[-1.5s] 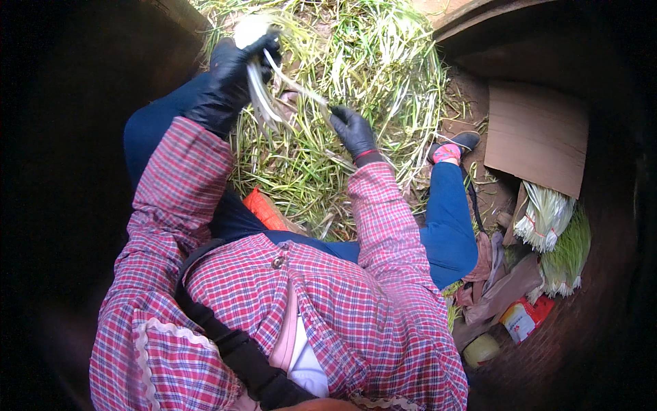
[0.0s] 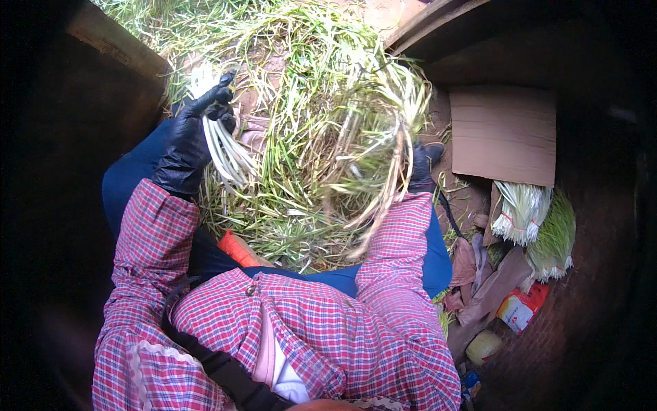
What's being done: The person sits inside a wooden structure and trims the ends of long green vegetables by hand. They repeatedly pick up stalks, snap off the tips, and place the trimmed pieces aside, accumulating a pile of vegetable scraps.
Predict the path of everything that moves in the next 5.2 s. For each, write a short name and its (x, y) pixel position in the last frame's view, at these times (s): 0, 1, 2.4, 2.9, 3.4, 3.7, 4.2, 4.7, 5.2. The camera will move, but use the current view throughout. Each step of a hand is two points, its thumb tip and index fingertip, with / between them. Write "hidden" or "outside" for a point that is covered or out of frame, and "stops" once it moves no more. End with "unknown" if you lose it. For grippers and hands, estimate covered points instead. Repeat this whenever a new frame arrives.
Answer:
bunch of trimmed pale stalks: (209, 108) (263, 140) (267, 118) (249, 109) (260, 123) (224, 107) (263, 124) (301, 189) (253, 135)
long green stalk: (411, 118) (418, 120) (293, 118) (270, 103) (277, 131) (245, 100) (272, 141) hidden hidden
long green stalk: hidden hidden hidden hidden hidden hidden hidden (370, 119) (341, 133)
left hand: (213, 90)/(229, 83) (273, 141)/(288, 133) (288, 128)/(287, 121) (269, 115)/(273, 111) (276, 114)/(286, 116) (232, 82)/(248, 81) (277, 121)/(285, 124) (308, 211)/(319, 221) (262, 135)/(283, 129)
right hand: (403, 148)/(396, 141) (416, 134)/(414, 125) (304, 153)/(298, 142) (322, 154)/(319, 129) (285, 168)/(280, 162) (345, 176)/(345, 173) (274, 169)/(272, 165) (354, 141)/(357, 141) (324, 155)/(325, 146)

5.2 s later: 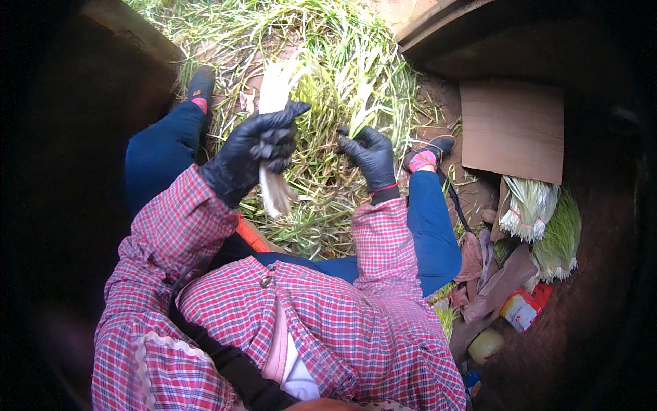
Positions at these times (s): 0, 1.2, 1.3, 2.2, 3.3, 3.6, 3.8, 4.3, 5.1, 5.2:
bunch of trimmed pale stalks: (273, 113) (264, 107) (274, 110) (246, 90) (249, 104) (306, 171) (310, 170) (275, 103) (299, 111) (290, 105)
long green stalk: (359, 118) (288, 99) (299, 106) (273, 81) (269, 108) hidden hidden hidden hidden hidden
long green stalk: hidden hidden hidden hidden (363, 98) (378, 94) (457, 87) (374, 115) (329, 103) (318, 103)
left hand: (283, 114)/(305, 109) (298, 108)/(294, 99) (305, 117)/(300, 108) (277, 85)/(277, 77) (265, 104)/(277, 104) (325, 199)/(328, 206) (324, 188)/(333, 192) (297, 100)/(307, 97) (318, 134)/(318, 125) (310, 123)/(311, 117)
right hand: (343, 140)/(343, 131) (351, 150)/(359, 138) (319, 138)/(320, 125) (292, 154)/(287, 138) (362, 122)/(370, 121) (379, 116)/(383, 116) (444, 118)/(442, 113) (361, 159)/(362, 136) (344, 143)/(342, 142) (348, 146)/(348, 145)

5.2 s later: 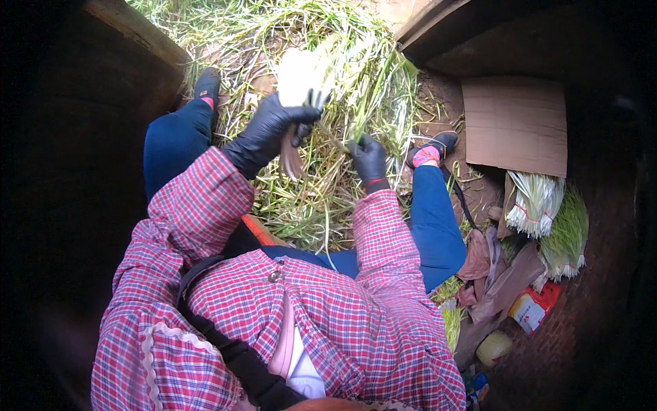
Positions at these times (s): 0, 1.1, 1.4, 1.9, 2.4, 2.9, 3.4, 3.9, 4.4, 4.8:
bunch of trimmed pale stalks: (296, 97) (262, 90) (218, 77) (237, 92) (275, 97) (277, 91) (244, 72) (238, 79) (206, 74) (239, 89)
long green stalk: (322, 95) (280, 102) (241, 80) hidden hidden hidden hidden hidden hidden hidden
long green stalk: hidden hidden hidden (403, 93) (370, 118) (298, 104) (270, 86) (266, 90) (235, 64) (265, 98)
left hand: (316, 114)/(316, 108) (279, 92)/(286, 93) (231, 64)/(245, 58) (247, 75)/(267, 67) (292, 100)/(304, 91) (301, 102)/(301, 97) (270, 72)/(271, 74) (263, 77)/(269, 73) (231, 51)/(248, 49) (253, 73)/(266, 76)
right hand: (353, 142)/(353, 141) (312, 134)/(300, 139) (325, 134)/(324, 125) (401, 119)/(418, 103) (361, 134)/(358, 131) (325, 154)/(324, 144) (348, 183)/(347, 173) (337, 153)/(343, 148) (314, 144)/(309, 145) (334, 152)/(333, 151)

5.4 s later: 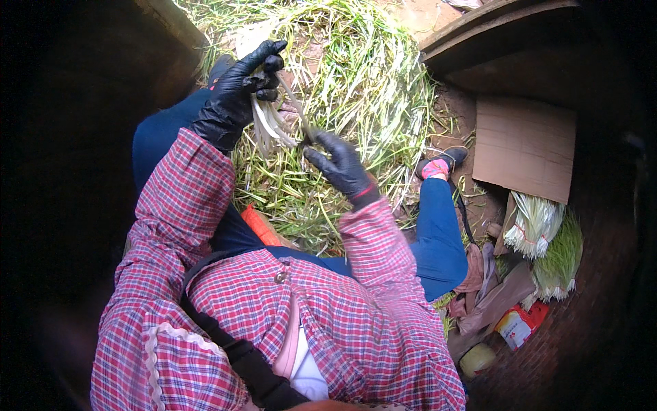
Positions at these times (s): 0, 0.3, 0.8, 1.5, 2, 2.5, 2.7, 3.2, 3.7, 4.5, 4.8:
bunch of trimmed pale stalks: (254, 70) (287, 88) (238, 57) (259, 74) (277, 93) (282, 91) (291, 90) (314, 103) (301, 90) (298, 93) (245, 68)
long green stalk: (279, 78) (301, 106) (260, 73) hidden hidden hidden hidden hidden hidden hidden hidden
long green stalk: hidden hidden hidden (429, 122) (387, 104) (413, 129) (466, 141) (370, 128) (319, 88) (313, 108) (268, 71)
left hand: (267, 52)/(286, 48) (307, 86)/(312, 91) (252, 37)/(270, 32) (271, 55)/(288, 46) (294, 84)/(304, 81) (296, 78)/(311, 72) (305, 76)/(321, 73) (340, 117)/(345, 108) (331, 105)/(328, 95) (309, 85)/(321, 88) (258, 49)/(274, 49)
right hand: (314, 153)/(314, 134) (313, 141)/(306, 138) (371, 115)/(389, 112) (422, 154)/(422, 149) (375, 120)/(384, 122) (411, 150)/(409, 143) (426, 169)/(425, 151) (356, 162)/(353, 163) (363, 162)/(366, 163) (335, 153)/(329, 152) (394, 167)/(388, 170)

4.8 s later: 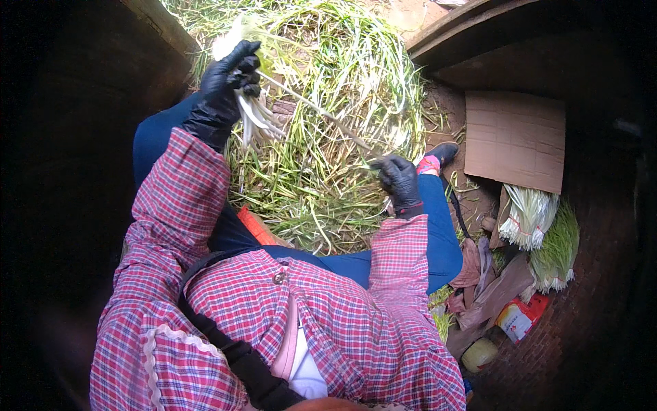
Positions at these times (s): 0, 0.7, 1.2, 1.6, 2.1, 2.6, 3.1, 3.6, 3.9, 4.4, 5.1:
bunch of trimmed pale stalks: (234, 67) (278, 82) (265, 82) (266, 91) (284, 90) (302, 110) (256, 73) (262, 70) (272, 72) (264, 73) (183, 34)
long green stalk: (257, 70) (302, 95) (284, 100) hidden hidden hidden hidden hidden hidden hidden hidden
long green stalk: hidden hidden (362, 95) (429, 104) (392, 121) (326, 113) (281, 71) (286, 73) (296, 87) (284, 85) hidden
left hand: (246, 48)/(262, 48) (297, 76)/(302, 73) (278, 78)/(293, 81) (274, 74)/(294, 75) (302, 88)/(316, 80) (326, 125)/(322, 115) (276, 67)/(286, 65) (279, 63)/(288, 64) (296, 73)/(302, 70) (283, 66)/(294, 68) (180, 20)/(196, 8)
right hand: (384, 163)/(378, 165) (306, 139)/(299, 141) (351, 114)/(361, 114) (415, 121)/(414, 116) (368, 151)/(365, 132) (316, 153)/(318, 145) (362, 147)/(364, 149) (322, 141)/(318, 127) (311, 148)/(304, 154) (342, 182)/(344, 175) (392, 115)/(391, 118)

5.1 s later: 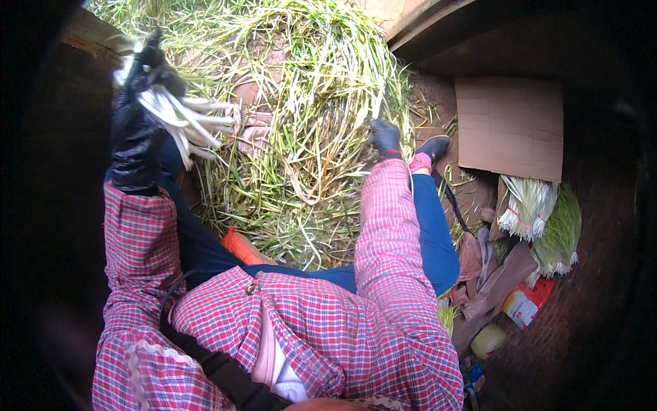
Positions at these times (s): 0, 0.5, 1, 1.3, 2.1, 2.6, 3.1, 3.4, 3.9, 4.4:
bunch of trimmed pale stalks: (144, 87) (220, 107) (264, 126) (272, 133) (242, 118) (239, 120) (254, 126) (257, 128) (188, 108) (225, 118)
long green stalk: (376, 106) (383, 139) (341, 136) (312, 139) (263, 110) (255, 110) (276, 120) (305, 131) hidden hidden
left hand: (137, 77)/(151, 58) (228, 94)/(250, 72) (283, 136)/(295, 124) (297, 146)/(296, 134) (266, 121)/(274, 112) (257, 121)/(271, 109) (271, 128)/(280, 123) (267, 145)/(270, 139) (206, 95)/(214, 83) (241, 113)/(253, 106)
right hand: (372, 120)/(372, 122) (386, 160)/(382, 152) (337, 163)/(336, 155) (313, 166)/(313, 162) (317, 161)/(316, 164) (305, 174)/(309, 174) (285, 167)/(283, 157) (307, 173)/(301, 178) (325, 163)/(334, 170) (318, 159)/(321, 153)

